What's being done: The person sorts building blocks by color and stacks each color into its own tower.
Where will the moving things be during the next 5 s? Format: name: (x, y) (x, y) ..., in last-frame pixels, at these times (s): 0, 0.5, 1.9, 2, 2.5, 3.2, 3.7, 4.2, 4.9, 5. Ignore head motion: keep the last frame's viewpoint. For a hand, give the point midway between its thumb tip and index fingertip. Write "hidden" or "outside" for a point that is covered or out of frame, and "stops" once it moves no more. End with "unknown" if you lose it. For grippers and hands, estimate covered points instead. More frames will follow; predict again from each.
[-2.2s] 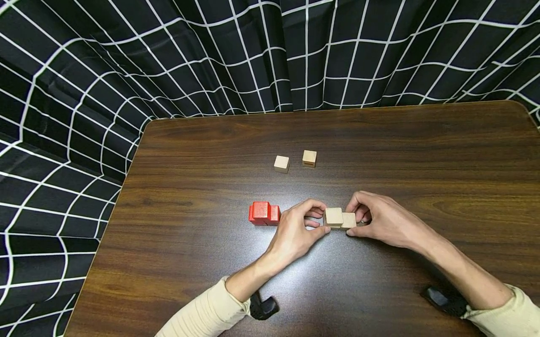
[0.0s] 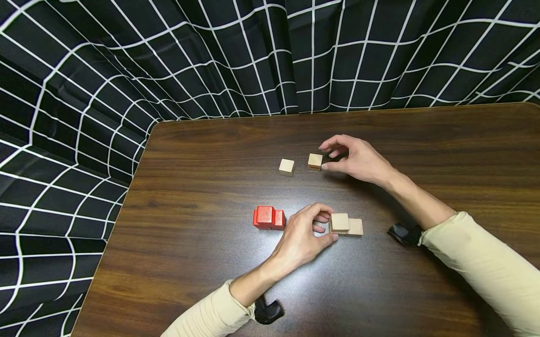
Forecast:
natural wooden cube: (315, 162) (315, 161) (336, 167) (339, 169) (356, 185) (363, 213) (360, 222) stops
right hand: (328, 158) (320, 162) (342, 167) (347, 168) (364, 185) (370, 215) (367, 224) (364, 226) (361, 219) (361, 216)

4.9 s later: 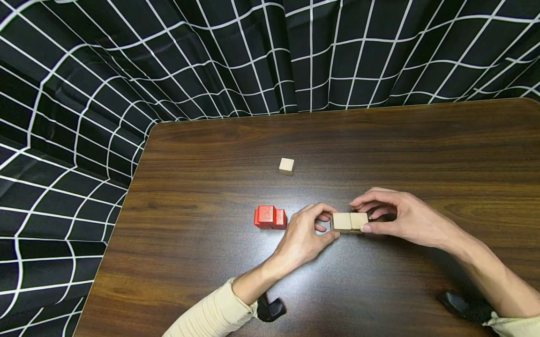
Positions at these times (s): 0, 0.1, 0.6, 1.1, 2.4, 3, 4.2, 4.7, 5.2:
natural wooden cube: (287, 166) (287, 166) (287, 166) (287, 166) (287, 166) (286, 165) (299, 164) (311, 170) (329, 180)
right hand: (362, 216) (362, 214) (351, 193) (332, 174) (297, 162) (292, 167) (306, 164) (317, 169) (336, 179)

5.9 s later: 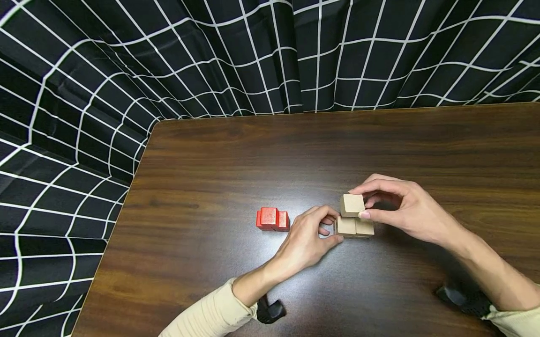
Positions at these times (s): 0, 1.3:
natural wooden cube: (352, 205) (359, 222)
right hand: (362, 204) (368, 225)

